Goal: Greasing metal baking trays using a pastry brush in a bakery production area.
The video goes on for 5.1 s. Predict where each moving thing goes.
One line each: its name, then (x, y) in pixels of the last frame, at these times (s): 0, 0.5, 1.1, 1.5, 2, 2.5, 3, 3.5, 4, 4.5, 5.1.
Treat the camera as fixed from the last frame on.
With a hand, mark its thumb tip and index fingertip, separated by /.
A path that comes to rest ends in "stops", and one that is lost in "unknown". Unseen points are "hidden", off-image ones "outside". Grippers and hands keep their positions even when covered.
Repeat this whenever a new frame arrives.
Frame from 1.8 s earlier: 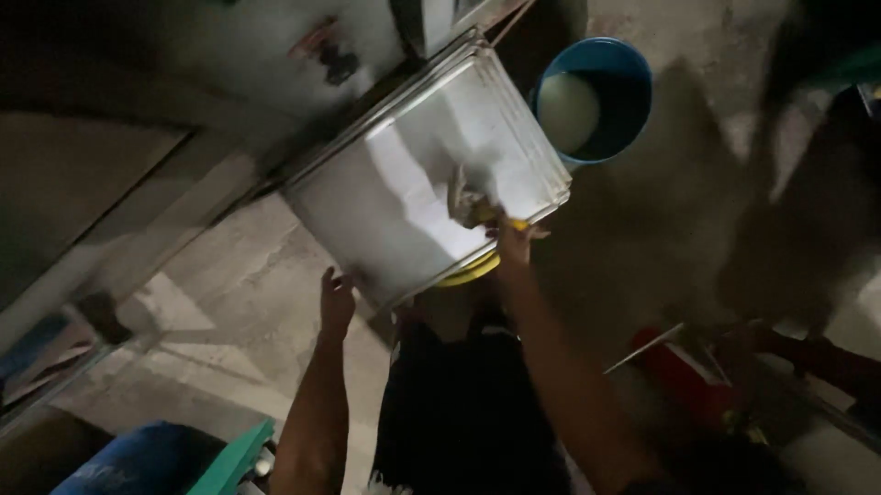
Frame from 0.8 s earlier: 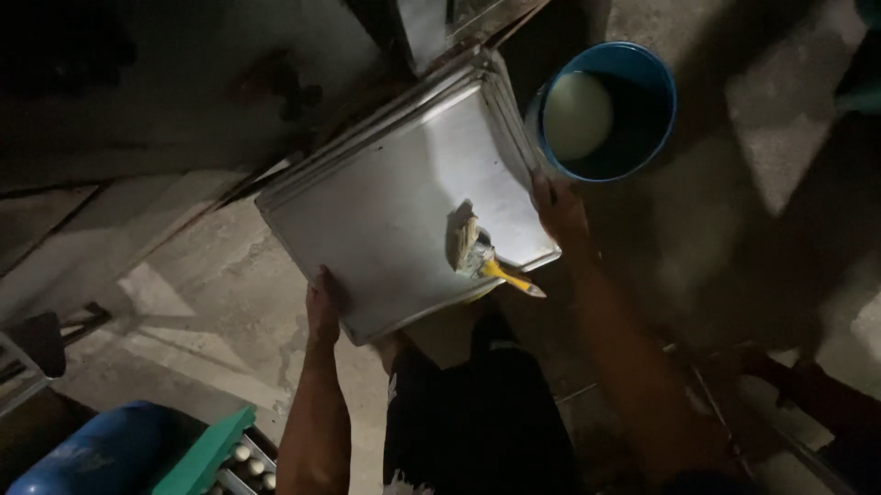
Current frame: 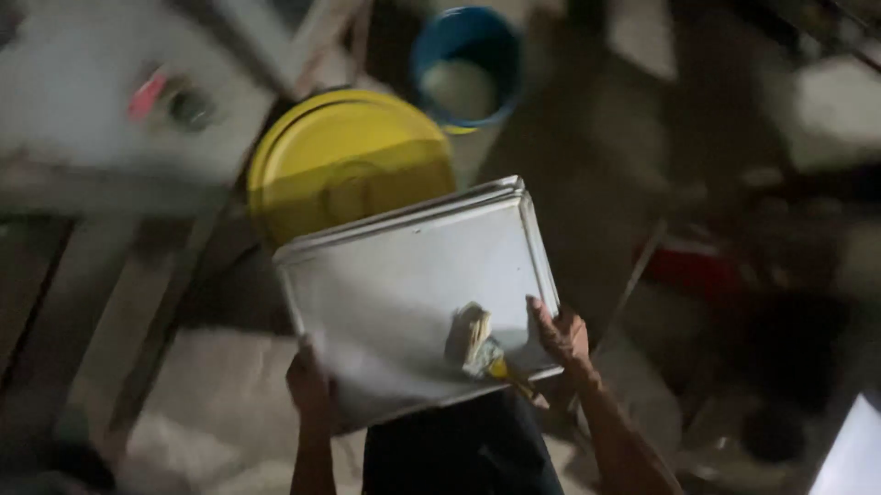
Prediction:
yellow-handled pastry brush: (494, 363) (494, 363) (494, 363) (494, 363) (494, 363) (627, 309) (728, 323) (847, 333) outside outside outside
stack of metal baking trays: (420, 302) (480, 318) (726, 334) (798, 290) (809, 252) (803, 256) (791, 262) (795, 266) (814, 259) (812, 259) (804, 275)
metal baking tray: (420, 309) (477, 325) (722, 339) (795, 292) (805, 252) (801, 255) (790, 262) (797, 267) (819, 259) (817, 259) (810, 276)
left hand: (304, 352)/(312, 368) (352, 319)/(347, 328) (679, 256)/(634, 261) (835, 193)/(788, 176) (722, 258)/(704, 227) (745, 302)/(727, 263) (747, 301)/(730, 261) (771, 305)/(752, 266) outside outside (848, 317)/(857, 312)
right hand: (534, 309)/(548, 318) (623, 359)/(617, 366) (794, 436)/(758, 449) (820, 410)/(766, 417) (819, 392)/(794, 404) (774, 363)/(797, 347) outside outside outside outside outside

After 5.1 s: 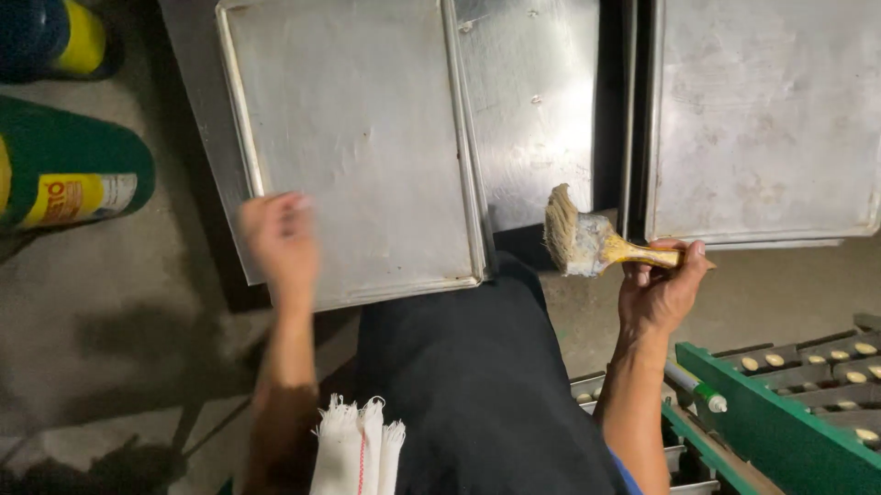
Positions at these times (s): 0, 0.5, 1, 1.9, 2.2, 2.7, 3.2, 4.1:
yellow-handled pastry brush: (611, 246) (497, 243) (463, 262) (408, 237) (442, 195) (318, 210) (361, 156) (372, 110)
left hand: (305, 211)/(300, 203) (227, 275)/(191, 252) (263, 219)/(236, 172) (260, 218)/(234, 166) (258, 219)/(232, 165) (265, 220)/(240, 165) (261, 220)/(232, 165) (260, 215)/(226, 162)
right hand: (706, 248)/(664, 252) (548, 233)/(532, 240) (431, 253)/(439, 252) (375, 225)/(374, 236) (413, 188)/(417, 192) (266, 206)/(275, 203) (323, 145)/(333, 143) (335, 116)/(345, 112)

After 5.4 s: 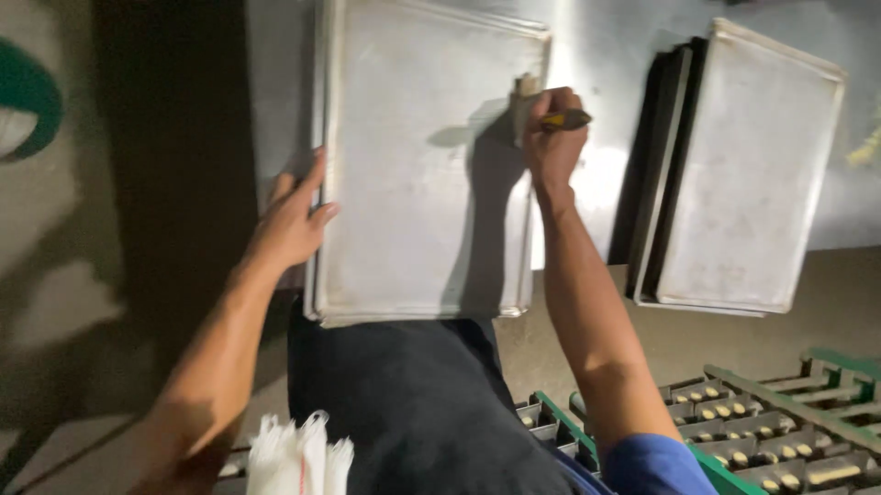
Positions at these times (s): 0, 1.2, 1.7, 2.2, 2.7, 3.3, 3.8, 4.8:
yellow-handled pastry brush: (541, 117) (452, 58) (522, 37) (613, 45) (600, 77) (622, 249) (697, 292) (837, 356)
stack of metal baking trays: (424, 168) (509, 153) (508, 162) stops
metal baking tray: (429, 168) (515, 151) (511, 155) (511, 155) (511, 155) (529, 166) (587, 177) (751, 197)
left hand: (339, 211)/(323, 154) (429, 212)/(414, 167) (432, 212)/(416, 154) (432, 208)/(413, 156) (433, 209)/(418, 162) (441, 223)/(432, 228) (495, 227)/(483, 233) (665, 240)/(663, 228)
right hand: (545, 102)/(544, 107) (446, 41)/(456, 48) (527, 9)/(521, 31) (617, 23)/(620, 38) (617, 60)/(609, 79) (640, 233)/(626, 240) (716, 274)/(698, 278) (864, 349)/(848, 331)

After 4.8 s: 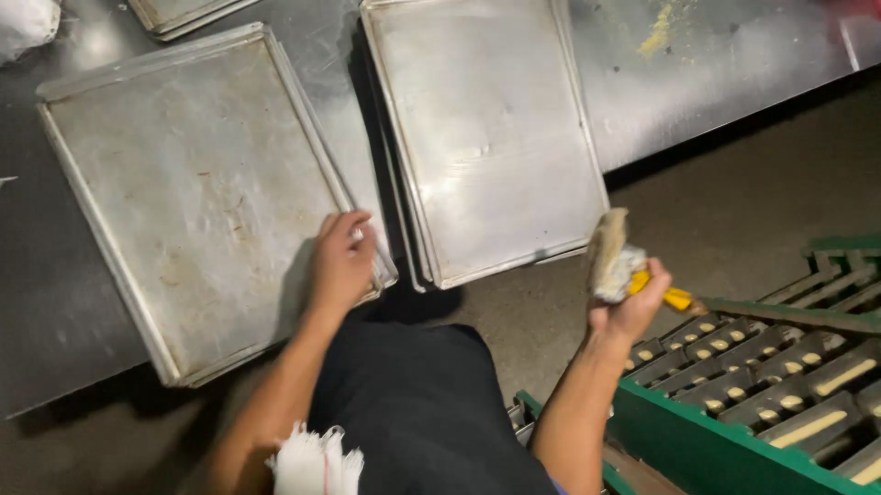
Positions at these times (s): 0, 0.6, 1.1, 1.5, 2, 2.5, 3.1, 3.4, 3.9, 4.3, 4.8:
yellow-handled pastry brush: (633, 279) (521, 273) (299, 320) (353, 334) (317, 303) (166, 367) (220, 311) (281, 252) (206, 262) (124, 283) (220, 220)
stack of metal baking trays: (213, 206) (213, 206) (213, 206) (165, 212) (126, 236) (55, 272) outside stops
stained metal baking tray: (209, 209) (209, 209) (209, 209) (172, 214) (130, 235) (50, 272) outside stops
left hand: (368, 233)/(366, 221) (191, 285)/(170, 267) (133, 295)/(94, 257) (127, 282)/(56, 227) (121, 280)/(69, 223) (131, 278)/(85, 226) (138, 275)/(95, 230) (136, 274)/(93, 229) (139, 275)/(105, 237) (140, 274)/(111, 240) (141, 276)/(97, 231)
right hand: (653, 262)/(634, 248) (540, 258)/(522, 249) (314, 298)/(304, 300) (360, 318)/(357, 320) (314, 286)/(321, 289) (164, 351)/(171, 359) (214, 293)/(223, 305) (270, 237)/(288, 249) (192, 259)/(219, 259) (112, 264)/(132, 274) (210, 199)/(222, 217)

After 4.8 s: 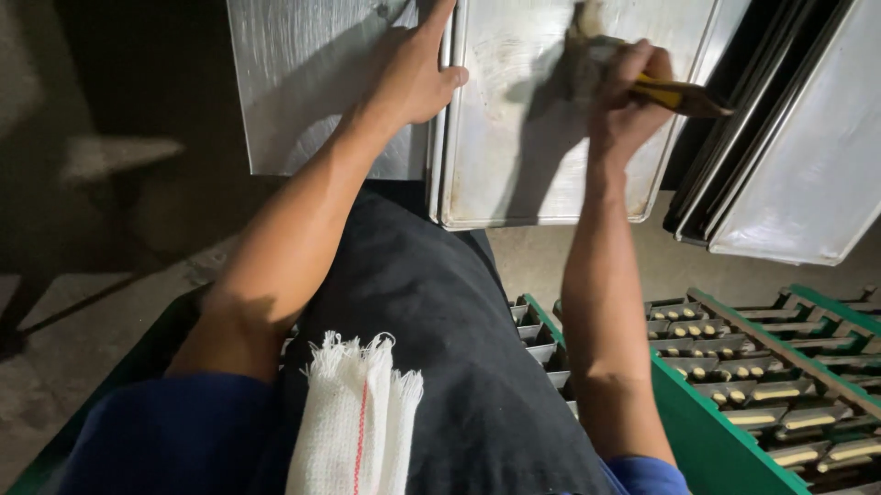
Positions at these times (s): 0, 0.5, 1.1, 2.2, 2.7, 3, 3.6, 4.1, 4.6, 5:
yellow-handled pastry brush: (622, 74) (715, 24) outside outside outside outside outside (680, 146) (680, 166) (755, 209)
stained metal baking tray: (567, 85) (567, 85) (567, 85) (567, 85) (567, 85) (567, 85) (567, 85) (572, 73) (609, 84) (660, 124)
left hand: (461, 75)/outside (464, 77)/outside (455, 71)/outside (460, 78)/outside (455, 79)/outside (459, 83)/outside (449, 88)/(431, 3) (446, 154)/(445, 125) (446, 133)/(439, 126) (505, 149)/(485, 167)
right hand: (642, 45)/(620, 69) (738, 1)/(727, 28) outside outside unknown

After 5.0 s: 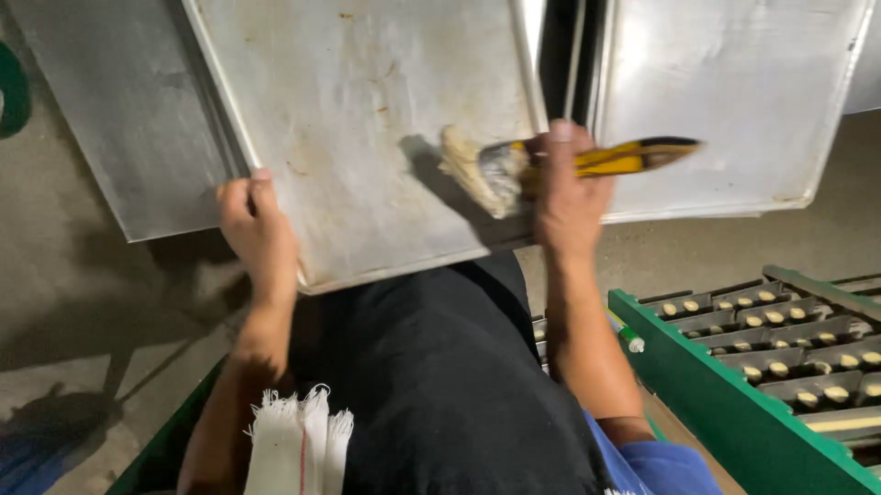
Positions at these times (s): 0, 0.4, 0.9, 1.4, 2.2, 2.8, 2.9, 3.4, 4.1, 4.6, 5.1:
yellow-handled pastry brush: (544, 168) (831, 167) outside (862, 181) (438, 205) (250, 220) (231, 203) (359, 160) (380, 89) (215, 94) (356, 47)
stack of metal baking trays: (338, 77) (338, 77) (338, 77) (338, 77) (323, 122) (287, 109) stops
stained metal baking tray: (379, 110) (667, 92) (704, 86) stops
left hand: (266, 172)/(269, 193) (540, 135)/(528, 147) (481, 117)/(486, 110) (222, 155)/(181, 124) (241, 148)/(196, 76) (251, 140)/(200, 67) (249, 139)/(193, 67) (246, 141)/(174, 58) (241, 142)/(173, 56) (227, 146)/(167, 58) (233, 143)/(166, 55)
right hand: (567, 131)/(543, 149) (880, 140)/(846, 151) outside outside/(864, 125) (439, 189)/(444, 179) (250, 197)/(252, 188) (229, 183)/(231, 177) (355, 132)/(361, 131) (373, 77)/(388, 80) (200, 65)/(206, 68) (356, 9)/(356, 31)

